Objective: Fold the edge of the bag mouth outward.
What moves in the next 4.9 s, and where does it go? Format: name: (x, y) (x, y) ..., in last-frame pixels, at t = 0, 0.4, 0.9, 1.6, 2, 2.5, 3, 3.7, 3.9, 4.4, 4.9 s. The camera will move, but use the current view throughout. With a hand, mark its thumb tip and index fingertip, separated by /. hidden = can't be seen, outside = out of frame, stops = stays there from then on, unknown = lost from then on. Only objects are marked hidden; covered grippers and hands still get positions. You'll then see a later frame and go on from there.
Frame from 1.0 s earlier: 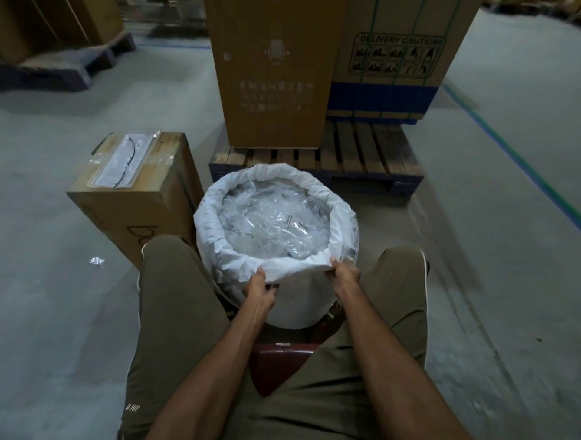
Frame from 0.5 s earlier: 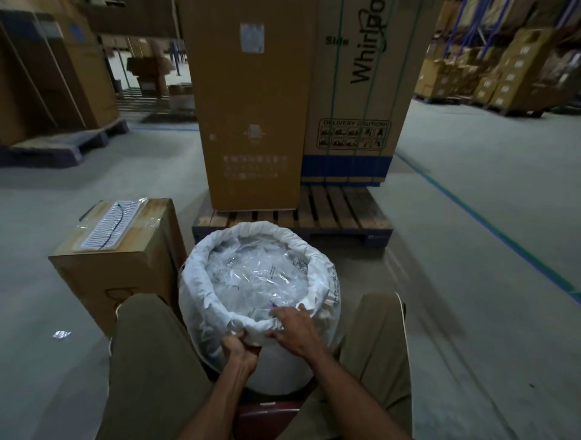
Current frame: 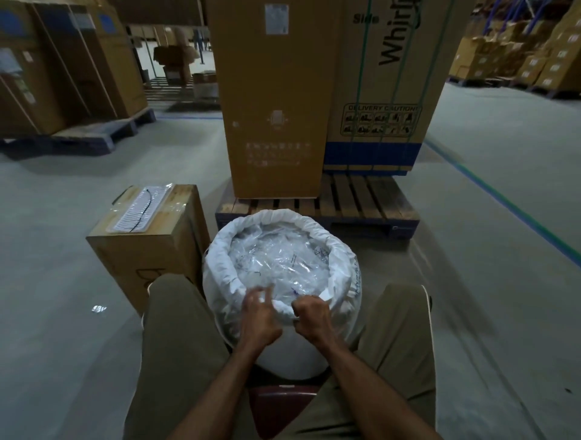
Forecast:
white sack filled with clear plastic bags: (281, 279) (280, 280) (280, 279) (279, 275) (277, 268) (277, 270) (278, 273) (278, 267) (280, 264) (276, 269) (284, 269)
left hand: (276, 326)/(268, 287) (255, 335)/(269, 326) (239, 282)/(208, 298) (240, 270)/(211, 284) (243, 261)/(215, 247) (232, 225)/(221, 215) (251, 226)/(248, 222) (266, 220)/(261, 219) (264, 217)/(261, 221) (272, 223)/(269, 218) (275, 214)/(270, 217)
right hand: (301, 335)/(300, 323) (279, 339)/(283, 303) (300, 333)/(289, 325) (262, 325)/(259, 318) (251, 286)/(263, 290) (252, 220)/(247, 212) (254, 216)/(260, 222) (269, 208)/(277, 219) (271, 204)/(275, 215) (278, 210)/(287, 220) (292, 212)/(299, 229)

